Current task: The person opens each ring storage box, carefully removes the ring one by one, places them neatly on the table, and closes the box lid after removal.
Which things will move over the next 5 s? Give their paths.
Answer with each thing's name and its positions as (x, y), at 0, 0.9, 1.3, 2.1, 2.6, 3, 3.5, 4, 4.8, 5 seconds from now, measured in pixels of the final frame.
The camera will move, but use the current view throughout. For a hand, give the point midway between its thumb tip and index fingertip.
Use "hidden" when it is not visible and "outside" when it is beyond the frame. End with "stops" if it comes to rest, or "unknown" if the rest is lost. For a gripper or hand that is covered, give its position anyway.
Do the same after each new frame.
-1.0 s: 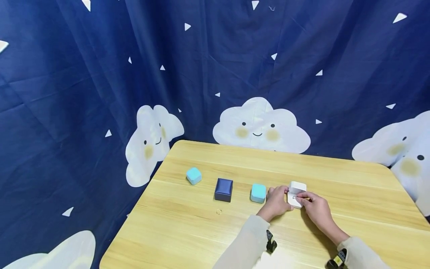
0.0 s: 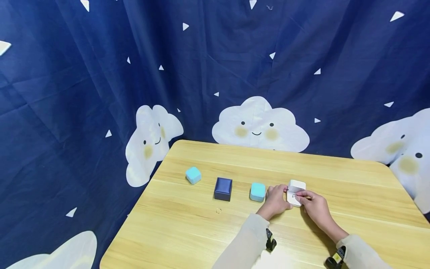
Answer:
thin dark metal ring: (294, 197) (297, 197) (298, 206) (294, 219) stops
right hand: (297, 197) (300, 198) (301, 205) (296, 220) (296, 222) (297, 221) (307, 189) (301, 182) (299, 185) (299, 186)

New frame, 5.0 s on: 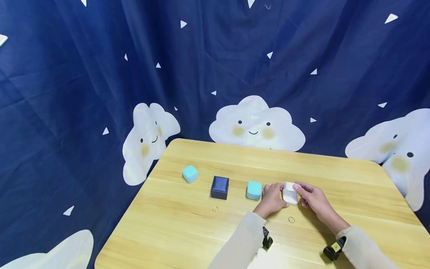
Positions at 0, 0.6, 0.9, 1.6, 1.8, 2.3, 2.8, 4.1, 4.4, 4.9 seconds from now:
left hand: (287, 198) (287, 197) (287, 197) (287, 197) (287, 197) (287, 192) (287, 179) (229, 152) (212, 152) (194, 159)
right hand: (295, 185) (295, 188) (295, 191) (294, 193) (294, 194) (296, 191) (298, 181) (242, 154) (229, 154) (206, 163)

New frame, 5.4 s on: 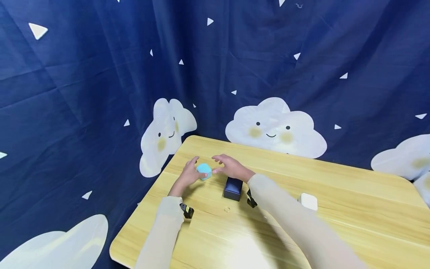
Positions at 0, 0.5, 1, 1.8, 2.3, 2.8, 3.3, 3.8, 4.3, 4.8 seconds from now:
turquoise ring box: (204, 172) (203, 171) (203, 171) (217, 169) (227, 167) (238, 167) (249, 168) (262, 170) (278, 173) (293, 176)
left hand: (201, 166) (199, 170) (204, 171) (217, 169) (225, 168) (234, 169) (244, 170) (257, 171) (273, 173) (289, 176)
right hand: (211, 165) (205, 167) (205, 169) (218, 169) (228, 167) (239, 167) (250, 168) (264, 170) (279, 173) (295, 176)

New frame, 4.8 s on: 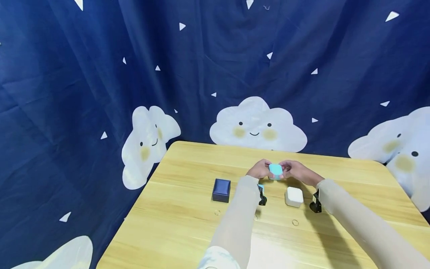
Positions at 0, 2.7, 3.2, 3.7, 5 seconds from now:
turquoise ring box: (275, 172) (335, 203) (335, 203) (335, 203) (333, 199)
left hand: (273, 172) (333, 204) stops
right hand: (279, 172) (340, 204) (339, 203) (341, 202) (341, 191)

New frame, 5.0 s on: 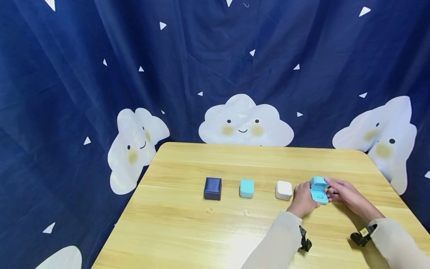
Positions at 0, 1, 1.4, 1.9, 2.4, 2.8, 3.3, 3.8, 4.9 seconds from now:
thin gold ring: (320, 197) (320, 197) (321, 196) (321, 197) (322, 195) (322, 196) (325, 211) (324, 219) (324, 219)
right hand: (326, 181) (324, 196) (322, 196) (322, 196) (322, 194) (324, 195) (327, 211) (325, 218) (325, 210)

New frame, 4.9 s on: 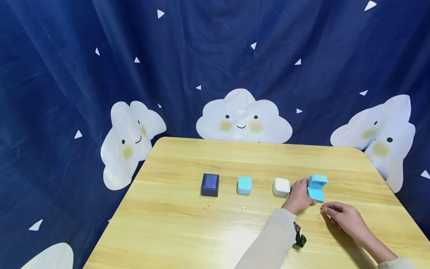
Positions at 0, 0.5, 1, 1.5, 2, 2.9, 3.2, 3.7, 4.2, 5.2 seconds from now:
right hand: (323, 208) (324, 193) (329, 180) (323, 176) (322, 179) (323, 182) (323, 184) stops

